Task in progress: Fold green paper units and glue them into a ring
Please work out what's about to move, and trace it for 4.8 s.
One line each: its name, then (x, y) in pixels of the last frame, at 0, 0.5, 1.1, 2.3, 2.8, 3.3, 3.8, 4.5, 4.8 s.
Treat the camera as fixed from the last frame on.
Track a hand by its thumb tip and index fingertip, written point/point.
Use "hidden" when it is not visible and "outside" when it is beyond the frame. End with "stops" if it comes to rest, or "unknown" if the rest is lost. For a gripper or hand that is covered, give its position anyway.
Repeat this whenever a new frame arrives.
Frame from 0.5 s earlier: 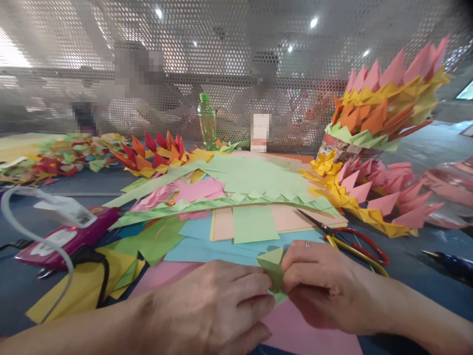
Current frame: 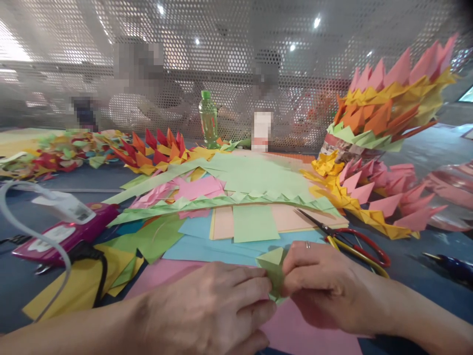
light green folded paper unit: (275, 272) (275, 272) (275, 270) (280, 278) (281, 280) (279, 276) (278, 278) (274, 269) (271, 264)
left hand: (274, 340)/(262, 334) (278, 337)/(264, 332) outside/(287, 325) unknown
right hand: (298, 283)/(287, 303) (302, 290)/(300, 314) (305, 292)/(299, 314) (306, 272)/(277, 277) (303, 280)/(278, 282) (300, 269)/(291, 281) (291, 281)/(291, 296) (288, 276)/(289, 291) (287, 273)/(287, 286)

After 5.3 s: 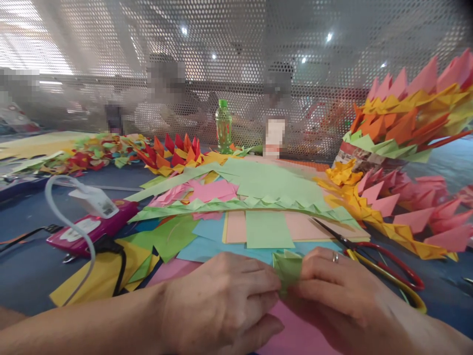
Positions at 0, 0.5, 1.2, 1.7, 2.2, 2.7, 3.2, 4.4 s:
light green folded paper unit: (288, 271) (288, 272) (290, 273) (290, 272) (291, 275) (292, 276) (302, 279) (286, 283)
left hand: (285, 324)/(272, 321) (286, 324)/(284, 314) (285, 328)/(272, 319) (284, 328)/(270, 318) (282, 327)/(270, 321) (283, 326)/(274, 319) (289, 335)/(286, 320) (288, 333)/(272, 331)
right hand: (304, 293)/(292, 304) (308, 294)/(300, 313) (316, 310)/(300, 310) (320, 314)/(307, 316) (319, 307)/(303, 305) (321, 291)/(302, 294) (341, 283)/(313, 284) (302, 298)/(304, 312)

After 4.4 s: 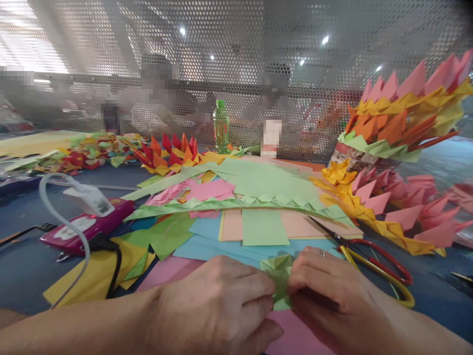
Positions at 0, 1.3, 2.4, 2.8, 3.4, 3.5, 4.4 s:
left hand: (281, 325)/(266, 325) (276, 350)/(265, 336) (273, 348)/(254, 336) (279, 340)/(269, 324) outside/(267, 333) outside/(265, 336) outside/(265, 339)
right hand: (296, 293)/(297, 306) (295, 297)/(289, 313) (301, 299)/(286, 316) (299, 301)/(286, 316) (304, 295)/(301, 314) (303, 294)/(296, 309) unknown

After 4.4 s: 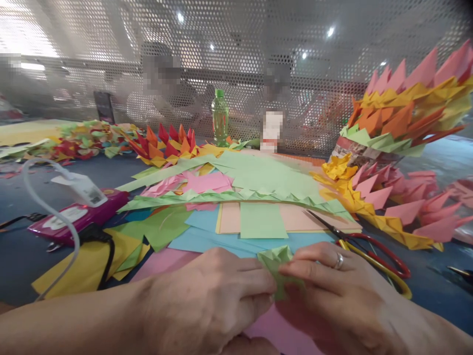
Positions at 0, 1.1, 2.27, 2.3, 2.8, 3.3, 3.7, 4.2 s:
light green folded paper unit: (279, 270) (281, 276) (260, 234) (259, 230) (263, 226) (261, 230) (264, 232) (266, 231)
left hand: outside/(261, 331) (260, 265)/(276, 251) (274, 262)/(278, 227) (278, 258)/(278, 225) (294, 246)/(277, 223) unknown

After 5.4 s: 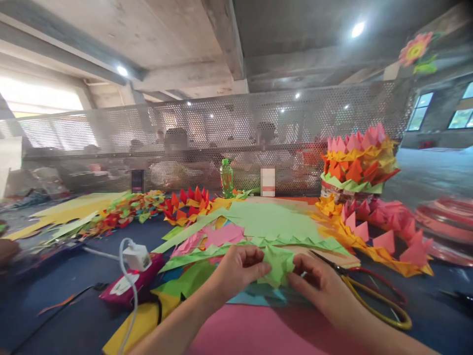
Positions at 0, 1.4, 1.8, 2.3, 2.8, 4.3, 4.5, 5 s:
light green folded paper unit: (277, 265) (294, 302) (293, 295) (294, 297) (295, 298) (301, 302) (296, 299) (295, 299)
left hand: (277, 269)/(263, 272) (284, 304)/(287, 318) (290, 299)/(287, 309) (286, 290)/(279, 304) (284, 295)/(276, 301) (276, 300)/(303, 304) (278, 299)/(301, 298) (282, 298)/(299, 287)
right hand: (286, 272)/(294, 281) (312, 306)/(312, 323) (304, 305)/(313, 318) (302, 299)/(320, 314) (305, 302)/(320, 312) (311, 297)/(319, 311) (309, 304)/(319, 311) (307, 314)/(320, 314)

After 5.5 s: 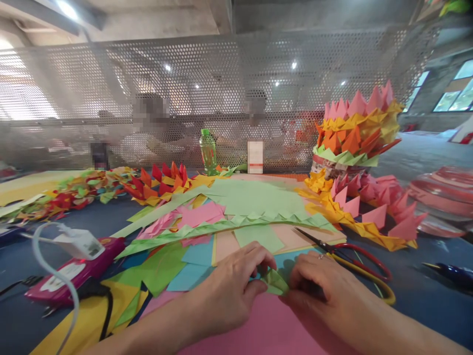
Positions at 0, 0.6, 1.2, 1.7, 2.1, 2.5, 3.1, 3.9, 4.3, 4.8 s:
light green folded paper unit: (276, 282) (277, 281) (278, 285) (279, 285) (274, 276) (276, 280) (261, 262) (264, 263) (261, 260) (262, 256)
left hand: (259, 284)/(271, 276) (276, 283)/(273, 277) (273, 275)/(269, 278) (270, 276)/(269, 277) (271, 275)/(276, 260) (266, 277)/(269, 277) (266, 257)/(262, 253) (272, 274)/(250, 273) (270, 272)/(252, 270) (266, 263)/(259, 263)
right hand: (288, 292)/(300, 297) (292, 284)/(298, 296) (294, 283)/(298, 295) (294, 286)/(298, 296) (293, 285)/(283, 277) (290, 286)/(280, 282) (266, 265)/(272, 271) (271, 273)/(279, 274) (269, 263)/(274, 267) (273, 259)/(279, 256)

